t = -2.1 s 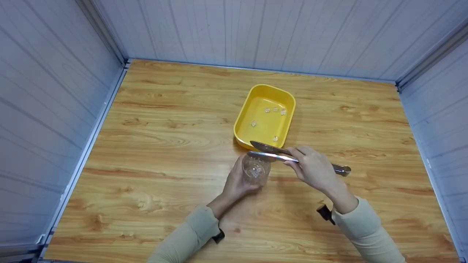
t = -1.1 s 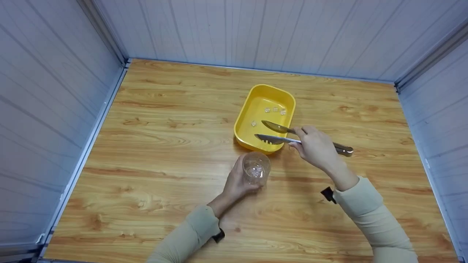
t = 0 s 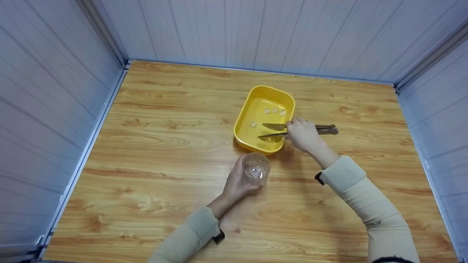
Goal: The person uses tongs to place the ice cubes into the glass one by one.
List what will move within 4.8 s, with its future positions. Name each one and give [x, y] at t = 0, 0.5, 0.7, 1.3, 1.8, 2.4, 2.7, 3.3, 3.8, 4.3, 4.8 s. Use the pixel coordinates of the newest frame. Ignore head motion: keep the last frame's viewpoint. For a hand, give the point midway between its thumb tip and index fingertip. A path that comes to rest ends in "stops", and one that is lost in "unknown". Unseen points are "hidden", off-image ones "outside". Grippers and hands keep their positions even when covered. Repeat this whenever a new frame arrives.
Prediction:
metal tongs: [298, 131] [298, 129] [298, 129] [298, 127] [297, 125] [298, 125] [297, 125] [298, 126] [302, 125] [307, 128] [308, 134]

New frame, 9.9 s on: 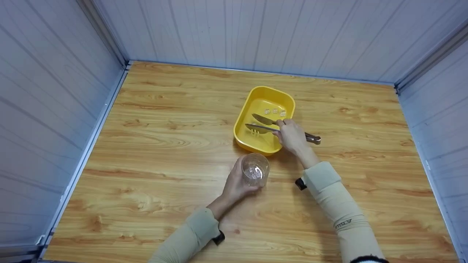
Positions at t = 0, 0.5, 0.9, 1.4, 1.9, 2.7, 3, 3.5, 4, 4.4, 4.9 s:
metal tongs: [284, 129] [282, 128] [282, 128] [282, 128] [282, 128] [284, 129] [285, 130] [289, 132] [291, 135] [294, 140] [298, 150]
right hand: [273, 126] [271, 126] [271, 126] [272, 127] [272, 127] [273, 128] [274, 128] [277, 127] [279, 130] [281, 135] [284, 147]

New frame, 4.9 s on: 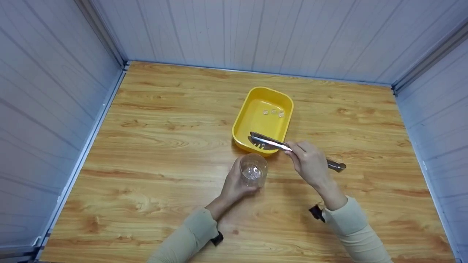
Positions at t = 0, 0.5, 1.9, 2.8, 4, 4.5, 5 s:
metal tongs: [296, 150] [296, 161] [299, 161] [306, 147] [300, 128] [296, 124] [293, 122]
right hand: [282, 147] [283, 158] [286, 156] [293, 142] [290, 124] [288, 120] [283, 118]

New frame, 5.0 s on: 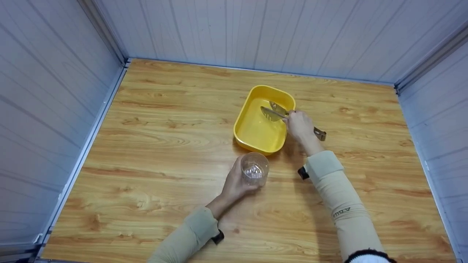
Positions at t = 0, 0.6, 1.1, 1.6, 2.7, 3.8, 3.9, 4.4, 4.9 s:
metal tongs: [295, 121] [294, 119] [294, 117] [293, 116] [294, 118] [297, 121] [298, 121] [299, 124] [299, 132]

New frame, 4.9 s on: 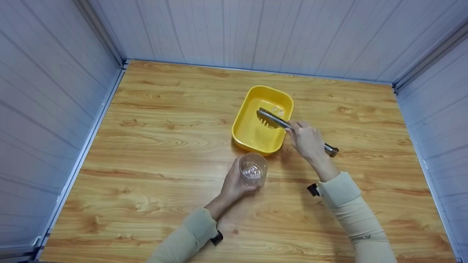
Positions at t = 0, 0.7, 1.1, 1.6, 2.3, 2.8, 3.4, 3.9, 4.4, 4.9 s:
metal tongs: [297, 131] [301, 143] [299, 154] [298, 164] [298, 169] [300, 167] [303, 161] [305, 151] [305, 141] [304, 130]
right hand: [285, 125] [287, 138] [285, 150] [284, 159] [282, 165] [285, 163] [289, 156] [291, 146] [292, 135] [291, 125]

